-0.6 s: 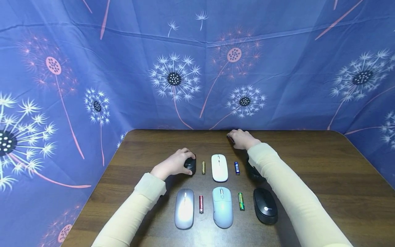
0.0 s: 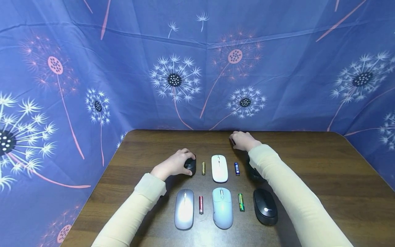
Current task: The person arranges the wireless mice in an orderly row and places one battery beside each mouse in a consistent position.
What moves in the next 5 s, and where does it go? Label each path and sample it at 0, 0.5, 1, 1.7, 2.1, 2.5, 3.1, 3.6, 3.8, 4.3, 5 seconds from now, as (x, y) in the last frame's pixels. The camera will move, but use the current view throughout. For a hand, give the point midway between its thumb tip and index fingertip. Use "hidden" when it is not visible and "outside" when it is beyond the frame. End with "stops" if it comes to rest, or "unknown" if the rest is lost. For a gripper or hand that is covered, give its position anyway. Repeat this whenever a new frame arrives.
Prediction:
red battery: (233, 141) (237, 139) (240, 137) (243, 134) (248, 134) (254, 137) (261, 147) (272, 155) (277, 160) (286, 173) (287, 189)
right hand: (237, 144) (241, 143) (243, 138) (247, 135) (251, 134) (256, 137) (265, 147) (275, 157) (280, 162) (291, 176) (290, 192)

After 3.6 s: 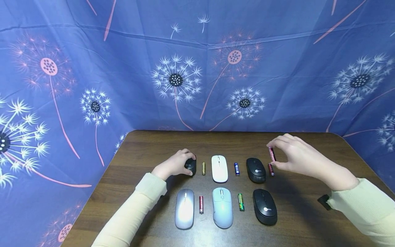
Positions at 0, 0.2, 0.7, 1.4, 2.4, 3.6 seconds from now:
red battery: (272, 154) (278, 159) (287, 172) (287, 188) (281, 199) hidden
right hand: (275, 156) (281, 162) (291, 175) (291, 192) (284, 202) unknown

